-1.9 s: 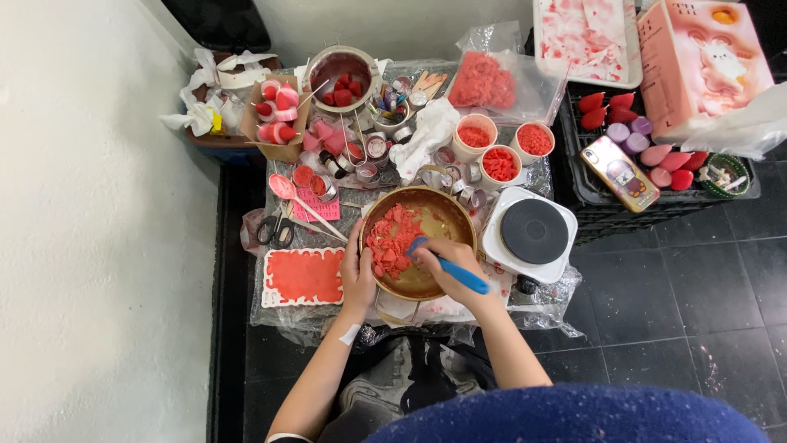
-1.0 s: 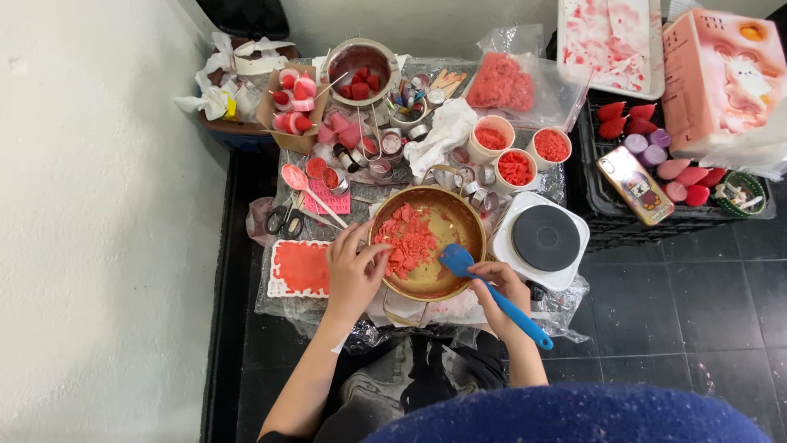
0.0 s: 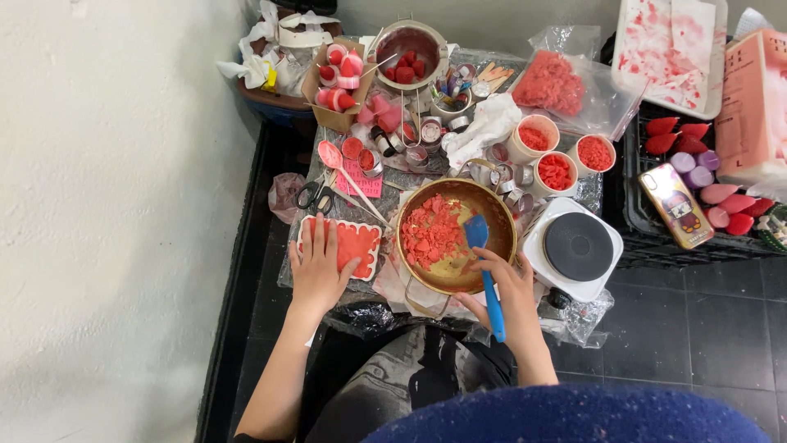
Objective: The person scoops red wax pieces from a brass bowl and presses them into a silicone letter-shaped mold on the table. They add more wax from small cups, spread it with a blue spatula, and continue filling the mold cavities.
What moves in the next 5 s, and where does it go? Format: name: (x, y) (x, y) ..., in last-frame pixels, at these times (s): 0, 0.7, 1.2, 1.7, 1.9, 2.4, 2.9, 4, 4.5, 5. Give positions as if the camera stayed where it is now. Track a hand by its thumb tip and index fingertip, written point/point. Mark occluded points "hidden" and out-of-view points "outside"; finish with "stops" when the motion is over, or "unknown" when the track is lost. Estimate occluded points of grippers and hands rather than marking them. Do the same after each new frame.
blue spatula: (487, 278) (469, 271) stops
silicone letter mold: (339, 247) (339, 247) (339, 247) (339, 247) (339, 247) (333, 259) (337, 253) (332, 235) (345, 233) (341, 230)
red wax letter sheet: (343, 247) (343, 247) (343, 247) (343, 247) (343, 247) (331, 260) (338, 260) (332, 244) (345, 243) (341, 238)
left hand: (357, 259)/(329, 222) (379, 274)/(360, 233) (376, 237)/(372, 216) (380, 245)/(374, 244) (379, 245)/(375, 229) (380, 236)/(368, 240) (328, 206)/(332, 226) (322, 178)/(329, 204) (332, 179)/(337, 202) (336, 177)/(341, 201)
right hand: (460, 293)/(477, 266) (473, 272)/(462, 262) (479, 270)/(471, 261) (475, 274)/(469, 265) (473, 276)/(466, 267) (472, 275)/(466, 266) (453, 267)/(444, 255) (420, 222)/(419, 217) (386, 240)/(390, 241) (387, 239)/(392, 243)

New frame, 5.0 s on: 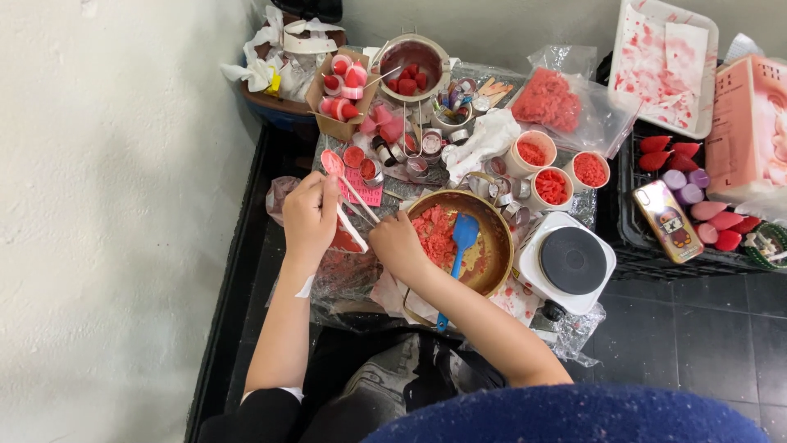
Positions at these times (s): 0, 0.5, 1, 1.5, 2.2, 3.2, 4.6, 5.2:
silicone letter mold: (339, 226) (339, 229) (333, 233) (330, 235) (325, 234) (427, 226) stops
red wax letter sheet: (339, 234) (342, 235) (336, 238) (333, 239) (329, 238) (427, 226) stops
left hand: (335, 176)/(338, 200) (347, 176)/(340, 194) (345, 179)/(340, 197) (348, 180)/(343, 197) (347, 180)/(344, 198) (465, 194)/(465, 187) (454, 257)/(449, 230) (455, 258)/(448, 228)
right hand: (381, 241)/(386, 245) (381, 247)/(386, 246) (381, 249)/(383, 243) (386, 238)/(389, 242) (384, 255)/(385, 256) (460, 250)/(451, 247) (458, 249)/(456, 253) (465, 241)/(459, 239)

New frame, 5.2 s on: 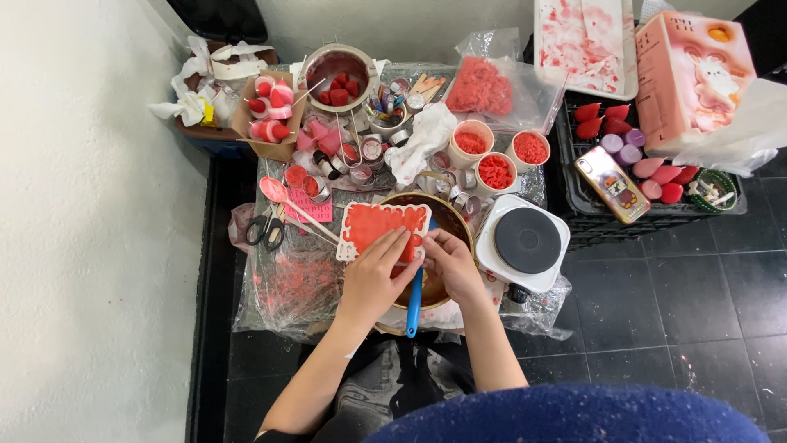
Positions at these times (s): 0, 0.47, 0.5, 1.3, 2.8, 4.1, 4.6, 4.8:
silicone letter mold: (384, 233) (383, 234) (383, 234) (377, 236) (377, 237) (363, 235) stops
red wax letter sheet: (384, 230) (383, 232) (383, 232) (377, 234) (377, 235) (361, 232) (355, 230) (354, 230)
left hand: (418, 261)/(405, 232) (416, 259)/(406, 237) (416, 259)/(406, 238) (420, 264)/(401, 225) (413, 260)/(401, 228) (383, 247)/(376, 228) (375, 246)/(369, 234) (368, 243)/(367, 233)
right hand: (429, 239)/(423, 237) (428, 237)/(420, 229) (429, 237)/(421, 227) (423, 240)/(415, 242) (420, 243)/(421, 248) (399, 239)/(394, 241) (388, 250)/(382, 242) (389, 249)/(382, 242)

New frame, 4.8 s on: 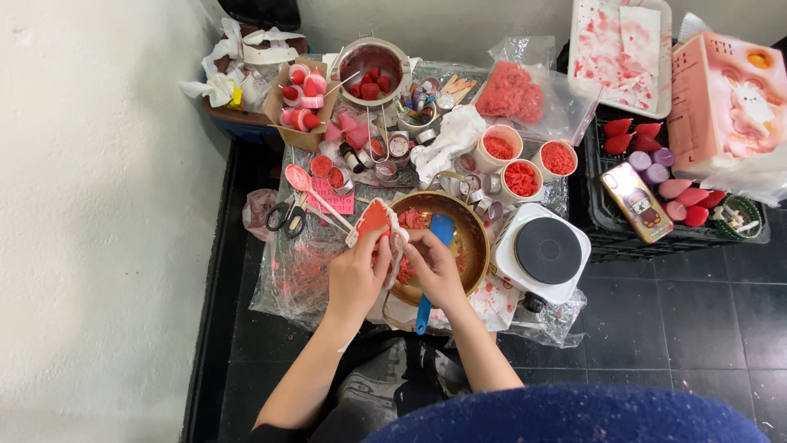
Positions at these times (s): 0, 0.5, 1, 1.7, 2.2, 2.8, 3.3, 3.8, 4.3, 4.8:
silicone letter mold: (380, 234) (380, 233) (379, 235) (377, 233) (382, 236) (384, 238) (388, 239) (387, 243) stops
red wax letter sheet: (374, 226) (374, 228) (374, 230) (370, 227) (376, 230) (370, 234) (374, 232) (370, 242) stops
left hand: (388, 241)/(387, 231) (394, 252)/(386, 222) (376, 254)/(379, 226) (380, 258)/(376, 233) (379, 252)/(374, 245) (375, 254)/(370, 235) (376, 254)/(374, 232) (386, 253)/(374, 224) (383, 244)/(372, 235) (388, 253)/(363, 228)
right hand: (407, 248)/(400, 241) (409, 246)/(405, 241) (398, 256)/(396, 230) (397, 258)/(400, 239) (397, 257)/(400, 236) (392, 249)/(387, 237) (404, 233)/(399, 222) (400, 245)/(396, 240) (400, 252)/(399, 247) (398, 249)/(398, 235)

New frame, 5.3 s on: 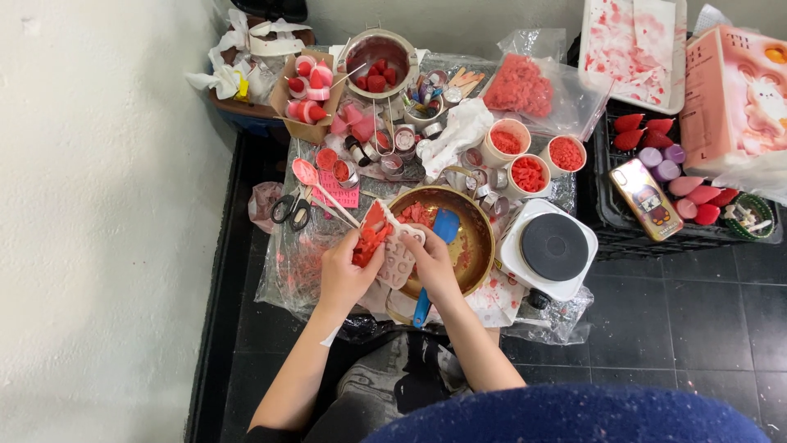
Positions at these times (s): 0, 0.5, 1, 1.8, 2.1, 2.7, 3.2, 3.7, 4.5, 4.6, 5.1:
silicone letter mold: (396, 247) (400, 248) (404, 244) (399, 246) (399, 248) (405, 248) (437, 249) (451, 249) (453, 249) (453, 250) (445, 255)
red wax letter sheet: (370, 236) (368, 247) (365, 245) (361, 248) (360, 251) (363, 255) (384, 255) (386, 253) (378, 253) (377, 253) (383, 266)
left hand: (383, 246)/(370, 240) (376, 247)/(370, 231) (365, 245)/(361, 227) (375, 243)/(363, 232) (376, 246)/(362, 244) (361, 253)/(354, 249) (376, 246)/(371, 243) (376, 245)/(371, 241) (358, 247)/(354, 240) (356, 247)/(351, 240) (389, 261)/(384, 253)
right hand: (403, 236)/(397, 230) (409, 225)/(402, 223) (413, 217)/(402, 222) (412, 220)/(403, 226) (393, 231)/(399, 230) (410, 225)/(417, 222) (447, 223)/(458, 219) (464, 225)/(473, 217) (474, 223)/(480, 219) (474, 222)/(480, 219) (455, 231)/(466, 222)

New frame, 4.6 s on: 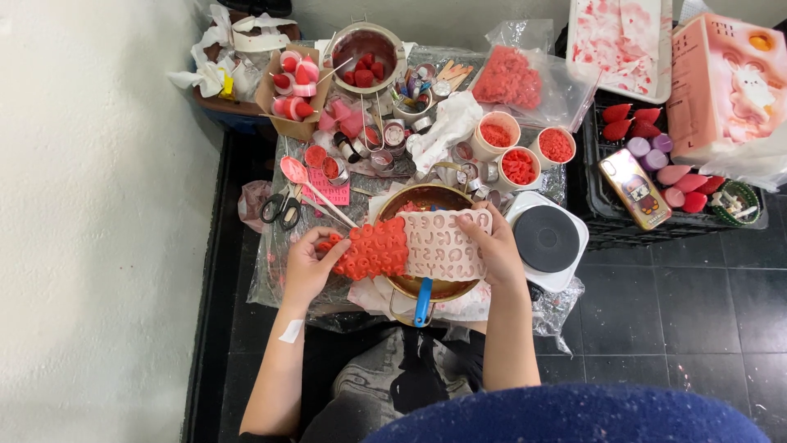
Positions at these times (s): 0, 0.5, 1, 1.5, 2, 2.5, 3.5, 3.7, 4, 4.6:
silicone letter mold: (444, 245) (436, 251) (439, 248) (460, 226) (459, 230) (458, 232) (448, 235) stops
red wax letter sheet: (368, 250) (374, 263) (376, 255) (366, 246) (353, 234) (312, 200) (289, 248) (299, 251) (321, 251) (305, 257)
left hand: (346, 244)/(341, 237) (379, 257)/(375, 250) (392, 246)/(386, 235) (364, 234)/(371, 226) (343, 222)/(354, 201) (281, 193)/(288, 166) (275, 254)/(254, 229) (296, 260)/(290, 244) (305, 263)/(294, 241) (343, 269)/(327, 234)
right hand: (465, 216)/(471, 213) (446, 226)/(456, 217) (453, 224)/(466, 216) (478, 212)/(487, 205) (486, 217)/(491, 212) (485, 219)/(487, 215) (476, 218)/(480, 216) stops

